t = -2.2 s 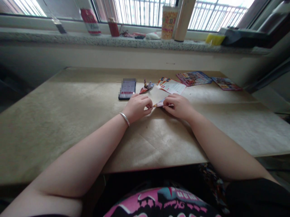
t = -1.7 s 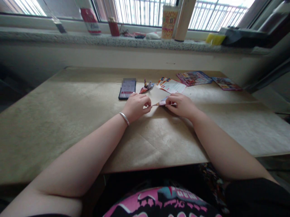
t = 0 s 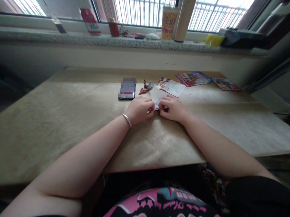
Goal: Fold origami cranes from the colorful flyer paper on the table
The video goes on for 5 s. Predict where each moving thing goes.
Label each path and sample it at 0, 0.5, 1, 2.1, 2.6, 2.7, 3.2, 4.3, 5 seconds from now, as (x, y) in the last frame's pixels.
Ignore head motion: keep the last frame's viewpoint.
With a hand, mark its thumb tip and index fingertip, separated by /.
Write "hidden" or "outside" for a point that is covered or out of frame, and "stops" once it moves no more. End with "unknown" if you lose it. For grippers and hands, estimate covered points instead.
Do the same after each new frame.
colorful flyer paper square: (157, 104) (158, 104) (159, 105) (159, 107) (157, 110) stops
left hand: (152, 110)/(151, 111) (148, 111)/(147, 112) (148, 116)/(147, 117) (153, 119)/(159, 110) (151, 115)/(155, 105) (151, 115)/(155, 105) (154, 115)/(154, 105) (151, 104)/(151, 101) (146, 111)/(153, 110)
right hand: (162, 110)/(161, 111) (169, 109)/(168, 109) (171, 110)/(169, 110) (170, 104)/(165, 107) (166, 107)/(161, 105) (166, 105)/(161, 105) (169, 100)/(170, 110) (164, 117)/(159, 105) (164, 112)/(160, 109)

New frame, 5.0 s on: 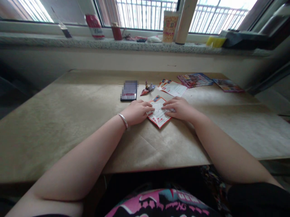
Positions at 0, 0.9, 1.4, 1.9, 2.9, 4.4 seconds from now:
colorful flyer paper square: (159, 112) (159, 111) (159, 108) (160, 104) stops
left hand: (148, 113)/(154, 111) (151, 121)/(150, 109) (147, 110)/(145, 113) (145, 107)/(142, 112) (159, 120)/(162, 109) (152, 106)/(153, 86)
right hand: (165, 114)/(161, 110) (170, 119)/(165, 110) (173, 112)/(170, 113) (173, 108)/(173, 111) (165, 108)/(165, 103) (170, 106)/(170, 106)

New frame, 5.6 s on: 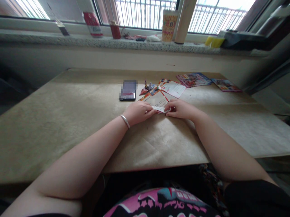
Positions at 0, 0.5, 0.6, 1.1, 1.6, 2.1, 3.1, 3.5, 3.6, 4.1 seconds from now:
left hand: (157, 111)/(152, 116) (152, 108)/(148, 111) (151, 108)/(147, 111) (150, 108)/(147, 109) (149, 107)/(145, 108) (149, 107)/(147, 106) (151, 109)/(151, 108) (152, 110)/(151, 108) (153, 113)/(154, 107) (158, 117)/(157, 107)
right hand: (167, 114)/(165, 113) (167, 111)/(164, 111) (167, 110)/(164, 109) (166, 110)/(162, 112) (166, 108)/(163, 110) (166, 110)/(161, 111) (166, 109)/(163, 109) stops

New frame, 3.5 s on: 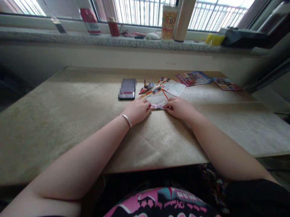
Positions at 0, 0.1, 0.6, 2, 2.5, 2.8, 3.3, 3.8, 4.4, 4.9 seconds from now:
left hand: (151, 110)/(151, 107) (153, 112)/(154, 106) (158, 116)/(157, 106) (159, 118)/(162, 109) (159, 118)/(162, 109) (159, 118)/(162, 109) (159, 118)/(162, 109) (156, 116)/(160, 110) (158, 116)/(162, 110) (158, 112)/(160, 110)
right hand: (166, 108)/(163, 109) (167, 108)/(162, 109) (169, 108)/(164, 109) (171, 108)/(164, 110) (177, 108)/(170, 110) (182, 109)/(175, 110) (173, 107)/(167, 109) (170, 110)/(165, 112) stops

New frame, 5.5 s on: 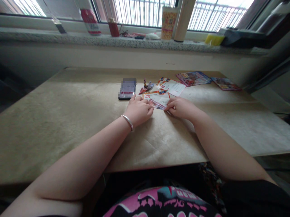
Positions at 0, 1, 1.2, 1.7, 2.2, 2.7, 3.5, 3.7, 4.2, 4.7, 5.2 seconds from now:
left hand: (154, 108)/(152, 110) (143, 107)/(142, 109) (143, 106)/(140, 108) (152, 111)/(155, 108) (155, 115)/(158, 109) (155, 115)/(158, 109) (157, 115)/(159, 109) (155, 114)/(158, 110) (159, 116)/(161, 108) (157, 114)/(158, 111) (155, 113)/(157, 112)
right hand: (169, 109)/(164, 112) (170, 109)/(164, 112) (170, 109)/(165, 112) (170, 109)/(167, 111) (165, 110)/(159, 110) (170, 109)/(164, 111) (181, 108)/(174, 112) (182, 107)/(177, 111) (166, 108)/(159, 109) (167, 108)/(162, 109) (173, 107)/(167, 108)

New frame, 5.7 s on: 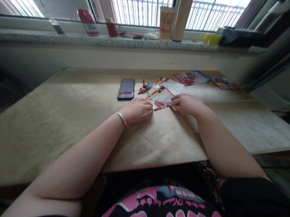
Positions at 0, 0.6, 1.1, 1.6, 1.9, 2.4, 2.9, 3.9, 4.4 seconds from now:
colorful flyer paper square: (160, 99) (156, 100) (160, 107) (158, 106) (159, 104) (159, 104) (159, 103) (162, 102) (164, 105)
left hand: (153, 112)/(152, 113) (156, 115)/(159, 108) (155, 115)/(155, 111) (152, 111)/(152, 102) (155, 116)/(155, 109) (152, 113)/(152, 111) (152, 111)/(154, 110) (153, 115)/(157, 109) (153, 115)/(157, 111)
right hand: (176, 106)/(170, 107) (164, 110)/(161, 111) (168, 106)/(162, 105) (164, 111)/(162, 111) (164, 111)/(162, 111) (161, 116)/(161, 111) (165, 115)/(161, 113) (168, 108)/(169, 110) (168, 108)/(174, 112)

